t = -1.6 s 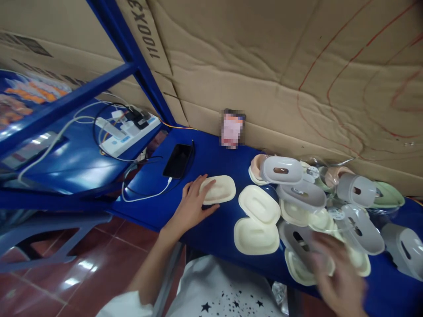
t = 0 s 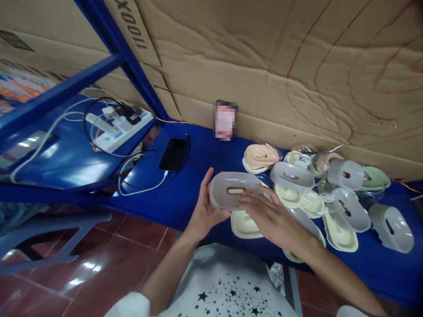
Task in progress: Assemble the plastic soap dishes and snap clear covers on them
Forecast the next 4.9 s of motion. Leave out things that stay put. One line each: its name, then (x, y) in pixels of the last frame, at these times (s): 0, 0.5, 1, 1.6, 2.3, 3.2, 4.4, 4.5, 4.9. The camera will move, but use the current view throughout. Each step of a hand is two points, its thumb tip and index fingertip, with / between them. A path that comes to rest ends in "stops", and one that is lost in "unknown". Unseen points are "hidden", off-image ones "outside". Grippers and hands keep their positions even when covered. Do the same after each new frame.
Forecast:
cream soap dish base: (235, 194) (231, 193) (199, 198) hidden hidden hidden hidden hidden hidden
gray slotted soap dish insert: (236, 190) (232, 190) (199, 197) (208, 194) (204, 192) (207, 188) stops
clear cover with sticker: hidden hidden hidden hidden hidden hidden (268, 200) (255, 203) (210, 190)
cream soap dish base: (249, 225) (249, 225) (249, 225) (249, 225) (249, 225) (244, 215) stops
left hand: (231, 210)/(211, 170) (216, 191)/(212, 172) (183, 192)/(183, 183) (196, 187)/(195, 177) (193, 184)/(186, 172) (235, 232)/(243, 227) (229, 198)/(247, 187) (230, 211)/(240, 191) (210, 207)/(213, 184)
right hand: (251, 210)/(238, 209) (250, 214)/(232, 209) (251, 257)/(240, 253) (250, 241)/(241, 235) (250, 234)/(240, 229) (287, 215)/(281, 205) (295, 210)/(290, 206) (287, 201)/(281, 199) (230, 188)/(224, 177)

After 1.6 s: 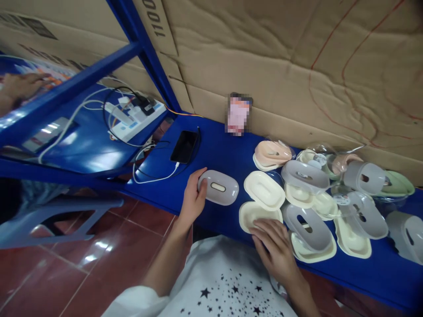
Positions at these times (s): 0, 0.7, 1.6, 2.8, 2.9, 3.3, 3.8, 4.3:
gray slotted soap dish insert: (218, 187) (215, 184) (220, 180) (220, 180) (220, 180) (220, 180) (214, 179) (215, 181)
clear cover with sticker: hidden hidden hidden (281, 197) (267, 199) (220, 183) (214, 176) (215, 179)
cream soap dish base: (259, 217) (259, 217) (252, 211) stops
left hand: (206, 179)/(206, 169) (203, 176)/(197, 164) (243, 226)/(251, 222) (239, 192)/(258, 182) (240, 205)/(253, 186) (220, 199)/(225, 177) (212, 194)/(214, 162) (210, 193)/(211, 167)
right hand: (258, 236)/(249, 230) (259, 229)/(249, 223) (299, 214)/(293, 203) (310, 210)/(304, 205) (301, 200)/(295, 197) (242, 182)/(236, 171) (227, 196)/(218, 176) (228, 196)/(210, 184)

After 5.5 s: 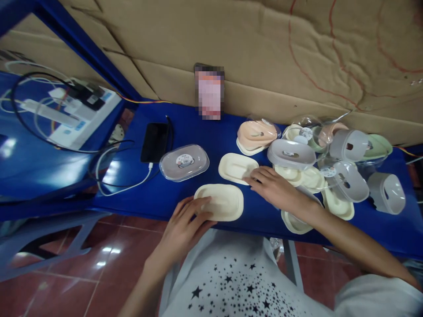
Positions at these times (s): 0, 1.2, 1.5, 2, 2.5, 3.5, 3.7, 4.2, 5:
cream soap dish base: (219, 203) (230, 191) (232, 192) (230, 205) (239, 204) hidden hidden hidden hidden
cream soap dish base: (239, 168) (230, 188) (232, 189) (236, 171) stops
gray slotted soap dish insert: (291, 154) (291, 154) (291, 154) (291, 154) (283, 160) (241, 200) (240, 199) (236, 202) (233, 202)
clear cover with sticker: hidden hidden hidden hidden hidden (282, 156) (282, 156) (278, 159) (233, 199)
left hand: (211, 218)/(211, 217) (220, 206)/(225, 200) (220, 207)/(226, 195) (215, 217)/(217, 215) (227, 216)/(232, 202) (226, 218)/(234, 208) (227, 218)/(234, 208) (227, 219)/(226, 196) (229, 218)/(226, 188)
right hand: (254, 186)/(243, 179) (252, 204)/(234, 198) (256, 205)/(238, 201) (258, 189)/(243, 180) (283, 183)/(272, 168) (244, 223)/(232, 215) (247, 220)/(234, 210) (275, 171)/(274, 147) (236, 217)/(229, 194)

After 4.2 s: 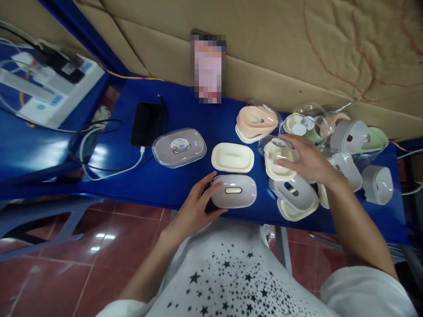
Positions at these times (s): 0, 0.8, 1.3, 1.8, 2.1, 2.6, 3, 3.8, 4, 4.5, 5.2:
cream soap dish base: (233, 158) (233, 158) (229, 156) (229, 187) (234, 188) (231, 183) hidden hidden hidden hidden hidden
gray slotted soap dish insert: (233, 190) (230, 190) (203, 193) (177, 180) stops
clear cover with sticker: (278, 148) (230, 187) (203, 190) (176, 178) stops
peach slotted soap dish insert: (257, 121) (257, 121) (257, 121) (257, 121) (256, 120) (245, 169) (232, 182) (231, 184) stops
clear cover with sticker: (301, 130) (301, 130) (301, 130) (301, 130) (301, 130) (301, 130) (301, 130) (290, 128) (251, 167) (228, 181) (228, 183)
left hand: (223, 207)/(223, 184) (225, 206)/(224, 176) (196, 208)/(188, 180) (198, 206)/(202, 200) (226, 205)/(241, 202) (222, 198)/(223, 186) (218, 200)/(227, 189) (218, 200)/(221, 188) (218, 201)/(215, 189) (217, 201)/(220, 189) (215, 202)/(221, 192)
right hand: (274, 160)/(275, 135) (233, 204)/(227, 182) (226, 187)/(220, 164) (280, 170)/(270, 154) (273, 142)/(265, 130) (253, 188)/(235, 177) (240, 200)/(224, 193) (299, 144)/(292, 143) (274, 154)/(266, 164) (227, 199)/(219, 174) (224, 201)/(213, 179)

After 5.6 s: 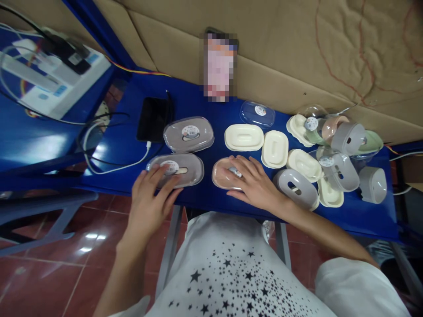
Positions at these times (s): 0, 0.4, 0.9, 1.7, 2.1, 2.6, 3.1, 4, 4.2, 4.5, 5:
gray slotted soap dish insert: (175, 172) (162, 167) stops
clear cover with sticker: (174, 169) (161, 165) stops
peach slotted soap dish insert: (232, 174) (227, 172) (214, 170) stops
clear cover with sticker: (232, 173) (226, 170) (213, 168) stops
cream soap dish base: (275, 149) (275, 149) (275, 149) (282, 145) (279, 174) hidden hidden hidden hidden hidden hidden
gray slotted soap dish insert: (296, 188) (296, 188) (296, 188) (308, 179) (315, 169) (272, 176) (270, 186) (266, 185) (264, 184) (264, 183) (263, 169)
clear cover with sticker: (258, 114) (258, 114) (258, 114) (258, 114) (258, 114) (258, 114) (257, 114) (265, 184) (263, 184) (264, 181) (263, 168)
cream soap dish base: (244, 137) (244, 137) (244, 137) (244, 137) (244, 137) (244, 137) (244, 137) (244, 137) (244, 137) (244, 137) (263, 135)
left hand: (179, 187)/(182, 174) (199, 196)/(210, 189) (223, 191)/(231, 183) (266, 173)/(278, 161) (278, 212)/(293, 206) (257, 195)/(270, 188) (253, 204)/(263, 198) (248, 204)/(260, 196) (250, 203)/(259, 194) (251, 199)/(259, 192) (252, 186)/(261, 181)
right hand: (228, 192)/(219, 171) (257, 153)/(250, 136) (278, 127)/(270, 118) (298, 200)/(292, 184) (306, 190)/(309, 182) (275, 198)/(265, 189) (264, 135)/(262, 116) (271, 202)/(260, 184) (267, 201)/(258, 184) (271, 163)/(258, 150) (268, 150)/(264, 135)

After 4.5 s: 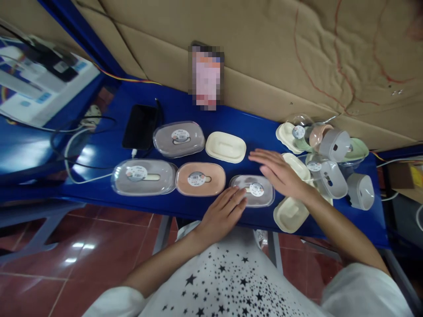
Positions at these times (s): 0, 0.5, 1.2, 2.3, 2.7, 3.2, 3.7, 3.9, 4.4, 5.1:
gray slotted soap dish insert: (252, 191) (251, 177) (248, 133) stops
clear cover with sticker: (252, 189) (252, 175) (249, 130) stops
cream soap dish base: (225, 147) (251, 143) (266, 189) (253, 187) hidden hidden hidden hidden hidden hidden
gray slotted soap dish insert: (333, 179) (333, 179) (333, 179) (278, 185) (256, 187) (259, 181) (257, 184) (256, 183) (261, 179) (261, 177)
clear cover with sticker: (314, 166) (314, 166) (314, 166) (314, 166) (314, 166) (314, 166) (314, 166) (314, 166) (289, 165) (266, 174)
left hand: (240, 208)/(247, 201) (241, 195)/(249, 190) (250, 204)/(260, 198) (236, 202)/(247, 195) (238, 202)/(252, 188) (240, 197)/(252, 186) (238, 199)/(250, 191) (242, 200)/(250, 190) (246, 194)/(254, 182) (248, 192)/(254, 175)
right hand: (258, 171)/(245, 159) (257, 158)/(253, 143) (278, 210)/(276, 202) unknown

